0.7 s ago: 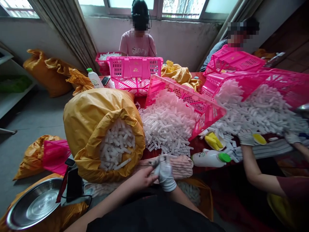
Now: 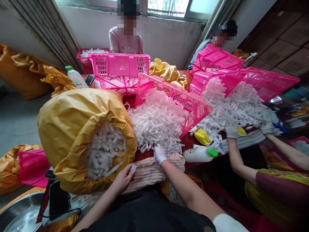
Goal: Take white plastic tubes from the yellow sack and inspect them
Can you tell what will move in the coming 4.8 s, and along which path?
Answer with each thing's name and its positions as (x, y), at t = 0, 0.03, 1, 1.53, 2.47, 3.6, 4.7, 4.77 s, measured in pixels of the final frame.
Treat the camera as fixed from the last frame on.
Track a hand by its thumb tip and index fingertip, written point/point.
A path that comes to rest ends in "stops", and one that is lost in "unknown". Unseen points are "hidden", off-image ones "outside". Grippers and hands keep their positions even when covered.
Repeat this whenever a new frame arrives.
white plastic tube: (132, 170) (132, 170) (143, 165) (142, 170) hidden hidden hidden hidden
white plastic tube: hidden hidden hidden hidden (120, 161) (142, 165) (160, 172) (161, 172)
right hand: (155, 150)/(155, 150) (154, 149)/(154, 150) (146, 158)/(144, 159) (147, 158)/(141, 163) (164, 155)/(163, 154) (147, 154)/(147, 153) (171, 164)/(159, 161) (171, 166)/(159, 161)

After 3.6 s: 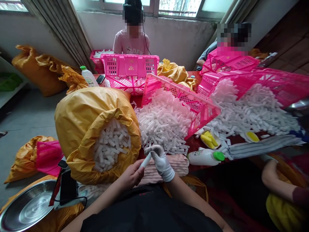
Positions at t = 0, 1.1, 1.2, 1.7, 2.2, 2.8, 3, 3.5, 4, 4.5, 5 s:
white plastic tube: (145, 161) (163, 170) (164, 170) (168, 172) hidden hidden hidden hidden hidden hidden hidden
white plastic tube: hidden hidden hidden hidden (151, 176) (144, 164) (147, 165) (147, 167) (141, 170) (147, 165) hidden
small translucent plastic cap: hidden hidden hidden hidden hidden hidden (160, 155) (149, 158) hidden hidden hidden
left hand: (143, 167)/(147, 163) (160, 166)/(163, 178) (162, 167)/(162, 179) (168, 166)/(169, 176) (158, 177)/(158, 172) (148, 165)/(149, 160) (151, 166)/(154, 161) (148, 166)/(150, 173) (148, 169)/(148, 171) (151, 169)/(150, 174) (144, 166)/(145, 168)
right hand: (151, 151)/(150, 150) (174, 163)/(162, 159) (174, 165)/(162, 159) (169, 166)/(168, 168) (191, 184)/(190, 180) (175, 141)/(175, 140) (163, 151)/(160, 150) (152, 159)/(150, 157) (141, 160)/(142, 163) (150, 156)/(149, 163) (167, 166)/(168, 166)

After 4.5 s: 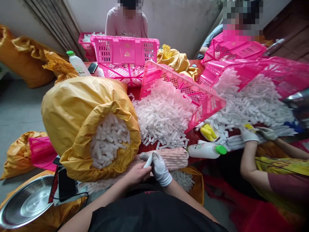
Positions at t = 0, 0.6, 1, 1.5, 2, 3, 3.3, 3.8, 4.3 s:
white plastic tube: hidden hidden hidden (134, 160) (146, 163) (139, 163) (141, 171) hidden hidden
small translucent plastic cap: hidden hidden hidden (148, 151) (154, 157) (144, 157) hidden hidden hidden
left hand: (153, 165)/(152, 170) (146, 162)/(146, 163) (124, 152)/(125, 146) (133, 160)/(137, 156) (147, 163)/(151, 158) (140, 166)/(140, 171) (145, 172)/(147, 178) (118, 147)/(116, 148) (126, 158)/(130, 151)
right hand: (152, 152)/(150, 159) (168, 162)/(169, 161) (166, 152)/(163, 149) (149, 150)/(145, 147) (154, 149)/(155, 153) (146, 154)/(139, 157) (145, 162)/(145, 163) (175, 162)/(175, 158) (150, 135)/(146, 137)

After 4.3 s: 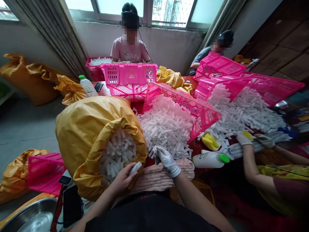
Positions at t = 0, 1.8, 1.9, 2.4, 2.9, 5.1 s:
white plastic tube: hidden hidden hidden (131, 166) (134, 174) hidden
left hand: (136, 172)/(138, 165) (125, 167)/(129, 163) (126, 164)/(129, 163) (131, 168)/(133, 163) (136, 176)/(138, 171) (131, 174)/(133, 166)
right hand: (157, 148)/(152, 150) (187, 187)/(187, 185) (183, 182)/(180, 180) (156, 155)/(155, 155) (155, 155)/(156, 152) (149, 160)/(148, 156)

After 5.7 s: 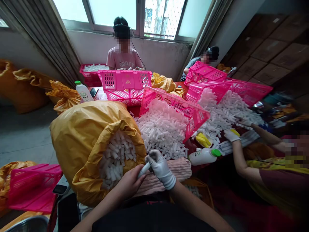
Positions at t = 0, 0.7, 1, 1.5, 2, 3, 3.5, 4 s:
white plastic tube: (144, 169) (164, 182) hidden hidden hidden hidden hidden hidden
white plastic tube: hidden hidden hidden (125, 166) (144, 174) (145, 172) hidden hidden
left hand: (145, 175)/(148, 169) (141, 181)/(142, 181) (115, 179)/(121, 174) (128, 166)/(130, 164) (147, 175)/(150, 172) (148, 176)/(148, 177) (116, 167)/(118, 168) (125, 165)/(126, 164)
right hand: (145, 158)/(147, 157) (161, 169)/(161, 172) unknown

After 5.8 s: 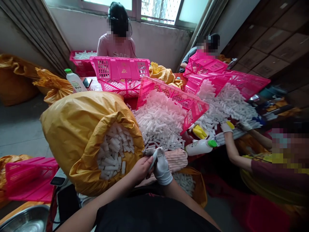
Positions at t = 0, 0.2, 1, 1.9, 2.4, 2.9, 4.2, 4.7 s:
white plastic tube: hidden hidden hidden hidden hidden hidden (143, 163) (176, 170)
left hand: (154, 156)/(154, 165) (154, 157)/(153, 167) (122, 167)/(127, 161) (144, 163)/(145, 161) (142, 159)/(141, 166) (117, 157)/(121, 152) (148, 165)/(148, 167) (129, 159)/(130, 157)

